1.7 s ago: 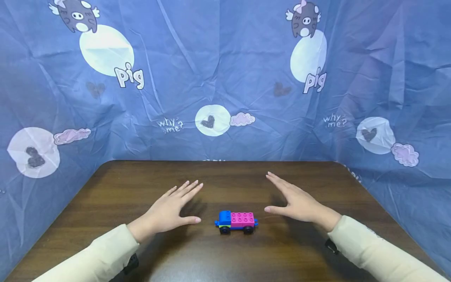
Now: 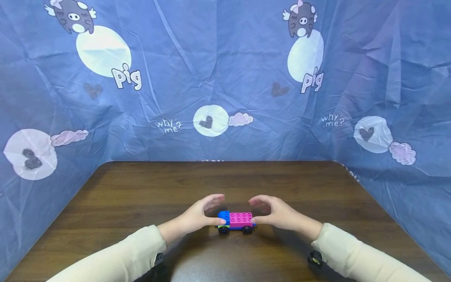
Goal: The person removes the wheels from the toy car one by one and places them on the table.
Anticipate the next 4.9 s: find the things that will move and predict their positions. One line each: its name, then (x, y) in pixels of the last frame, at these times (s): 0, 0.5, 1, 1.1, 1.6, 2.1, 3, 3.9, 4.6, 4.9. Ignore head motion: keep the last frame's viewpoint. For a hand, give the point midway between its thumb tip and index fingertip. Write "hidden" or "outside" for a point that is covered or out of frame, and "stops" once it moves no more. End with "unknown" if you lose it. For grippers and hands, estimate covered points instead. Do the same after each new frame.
blue and pink toy car: (235, 222) (235, 222) (236, 220) (235, 220) (236, 215) (236, 204) (231, 195) (228, 195) stops
black toy wheel: (247, 230) (247, 230) (248, 230) (247, 230) (249, 223) (250, 207) (241, 187) stops
black toy wheel: (223, 230) (223, 230) (224, 231) (224, 231) (225, 226) (227, 217) (228, 210) (225, 210) stops
left hand: (222, 204) (230, 208) (234, 213) (234, 214) (235, 211) (237, 199) (235, 184) (232, 183) stops
right hand: (247, 207) (245, 212) (244, 214) (244, 214) (245, 207) (242, 193) (236, 172) (234, 189) (235, 191) (235, 192)

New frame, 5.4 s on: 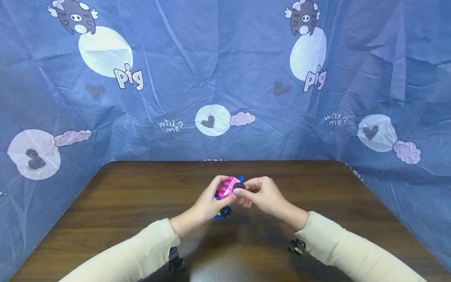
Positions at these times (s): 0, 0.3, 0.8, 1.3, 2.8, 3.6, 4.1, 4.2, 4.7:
black toy wheel: (239, 187) (240, 188) (244, 185) (247, 176) (258, 173) (259, 179) stops
right hand: (234, 192) (234, 193) (241, 184) (247, 174) (256, 170) (258, 175) stops

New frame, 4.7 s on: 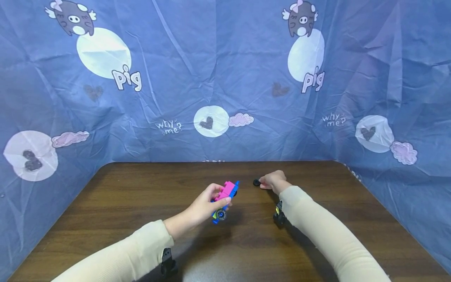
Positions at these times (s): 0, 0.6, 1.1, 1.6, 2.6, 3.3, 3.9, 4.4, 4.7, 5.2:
blue and pink toy car: (225, 199) (224, 196) (224, 195) (222, 195) (221, 193) (222, 194) (222, 194) (219, 191) stops
black toy wheel: (221, 215) (223, 211) (223, 210) (220, 210) (219, 207) (220, 208) (221, 210) (220, 206) (223, 205) (229, 197)
left hand: (226, 192) (223, 187) (224, 188) (223, 188) (222, 185) (222, 185) (223, 186) (220, 183) stops
right hand: (259, 178) (256, 179) (256, 172) (251, 177) (227, 200) (217, 215) (217, 215) (218, 206) (221, 202) (230, 192)

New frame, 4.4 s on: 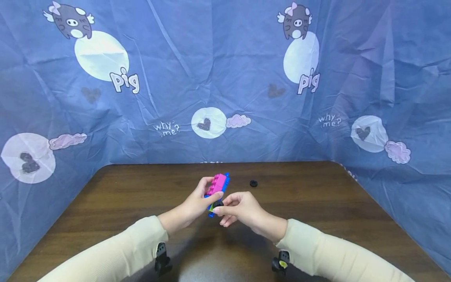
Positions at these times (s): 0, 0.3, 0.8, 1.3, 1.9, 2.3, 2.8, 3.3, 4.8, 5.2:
blue and pink toy car: (217, 192) (215, 193) (216, 193) (216, 196) (216, 199) (215, 200) (214, 201) (214, 201) (219, 201) (220, 200)
black toy wheel: (218, 206) (220, 205) (227, 197) (238, 191) (251, 183) (260, 178) (265, 177) (266, 182) stops
left hand: (218, 183) (216, 184) (216, 184) (217, 187) (217, 190) (216, 190) (215, 191) (214, 192) (220, 192) (223, 193)
right hand: (215, 206) (218, 202) (228, 193) (239, 187) (250, 180) (259, 175) (263, 175) (265, 180) (264, 178) (261, 175)

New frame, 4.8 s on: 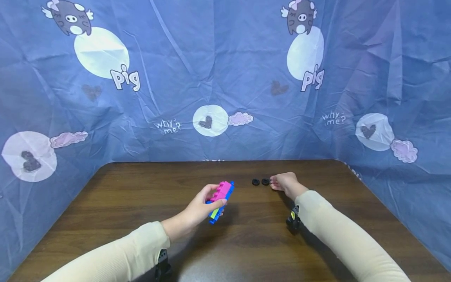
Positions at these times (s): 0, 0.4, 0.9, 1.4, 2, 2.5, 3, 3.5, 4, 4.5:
blue and pink toy car: (221, 200) (222, 199) (220, 195) (224, 192) (224, 193) (227, 188) (233, 184) (233, 179) (231, 182) (226, 185)
left hand: (222, 191) (224, 192) (224, 188) (225, 188) (226, 189) (222, 184) (214, 180) (215, 182) (215, 180) (221, 181)
right hand: (267, 177) (263, 174) (246, 174) (234, 177) (231, 182) (236, 180) (242, 178) (243, 176) (236, 182) (231, 184)

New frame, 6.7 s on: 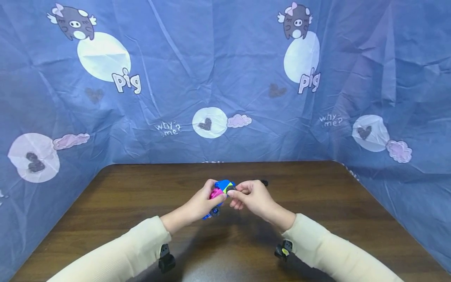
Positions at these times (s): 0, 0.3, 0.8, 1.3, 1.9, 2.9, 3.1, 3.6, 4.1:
black toy wheel: (230, 190) (232, 188) (230, 186) (231, 183) (245, 180) (267, 173) (271, 173) (274, 175) (275, 180)
right hand: (227, 192) (228, 190) (228, 186) (230, 181) (246, 177) (265, 171) (268, 171) (271, 173) (274, 177)

